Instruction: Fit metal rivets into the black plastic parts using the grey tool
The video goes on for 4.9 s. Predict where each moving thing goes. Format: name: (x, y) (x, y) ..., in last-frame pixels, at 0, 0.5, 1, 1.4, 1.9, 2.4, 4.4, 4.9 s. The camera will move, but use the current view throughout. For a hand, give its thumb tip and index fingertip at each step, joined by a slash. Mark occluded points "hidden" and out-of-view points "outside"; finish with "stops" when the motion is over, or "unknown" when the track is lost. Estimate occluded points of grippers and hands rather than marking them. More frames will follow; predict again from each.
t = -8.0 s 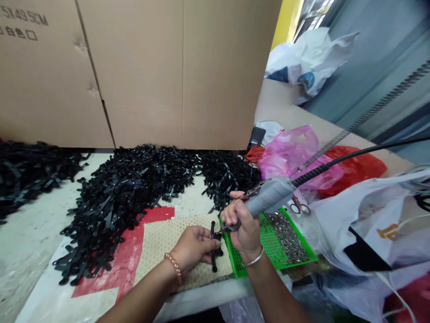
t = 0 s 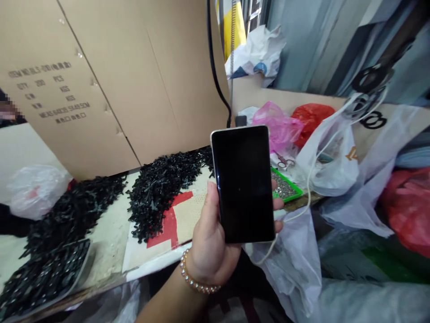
black smartphone: (243, 185) (249, 184) (265, 182) (310, 184) (326, 178) (335, 173) (341, 169) (351, 163)
left hand: (213, 182)/(264, 173) (220, 182)/(262, 175) (235, 182)/(274, 176) (292, 190)/(308, 184) unknown

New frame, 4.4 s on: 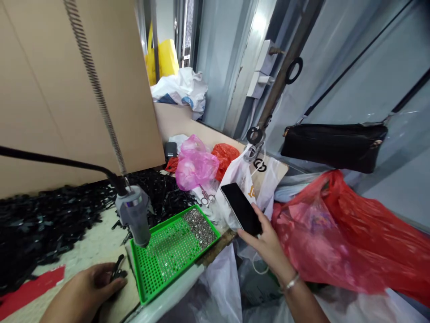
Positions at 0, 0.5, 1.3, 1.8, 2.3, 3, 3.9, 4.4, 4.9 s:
grey electric driver tool: (135, 215) (135, 215) (135, 215) (135, 215) (135, 215) (135, 215) (135, 215) (135, 215) (142, 203)
black plastic part: (118, 271) (93, 293) outside outside outside outside outside outside (98, 270)
black smartphone: (242, 210) (247, 200) hidden hidden hidden hidden hidden (236, 210) (236, 210)
right hand: (242, 227)/(254, 204) (241, 213)/(255, 197) outside outside outside outside outside (84, 295)/(93, 265) (124, 221)/(137, 198)

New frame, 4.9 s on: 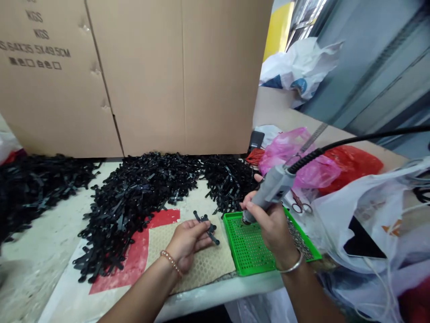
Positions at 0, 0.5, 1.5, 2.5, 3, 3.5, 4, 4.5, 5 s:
grey electric driver tool: (267, 192) (277, 207) (267, 207) (287, 204) (254, 204) (253, 203) (249, 205) (237, 201) (277, 209)
black plastic part: (207, 228) (209, 233) stops
left hand: (209, 225)/(206, 228) (212, 230)/(209, 233) (212, 230)/(209, 233) (214, 231)/(210, 232) (216, 230)/(209, 232) (215, 230)/(210, 231) (214, 229)/(211, 231) (214, 230)/(211, 233) (215, 233)/(214, 234)
right hand: (246, 201)/(252, 183) (260, 207)/(251, 202) (250, 208)/(244, 205) (272, 202)/(256, 196) (243, 204)/(232, 199) (242, 203)/(232, 199) (236, 207)/(227, 202) (224, 212)/(215, 208) (260, 205)/(254, 201)

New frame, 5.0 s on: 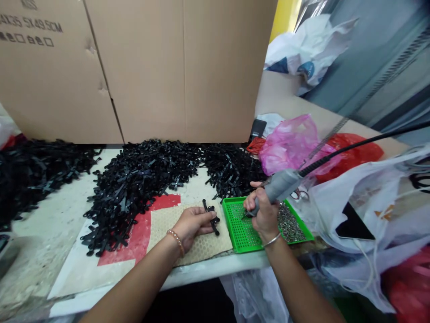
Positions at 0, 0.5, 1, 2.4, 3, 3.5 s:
grey electric driver tool: (275, 190) (269, 189) (268, 189) (254, 177) (247, 178) (247, 179)
right hand: (259, 188)/(253, 185) (252, 188)/(249, 186) (251, 189)/(247, 187) (240, 177)/(231, 175) (231, 178)/(225, 178) (230, 181)/(224, 178)

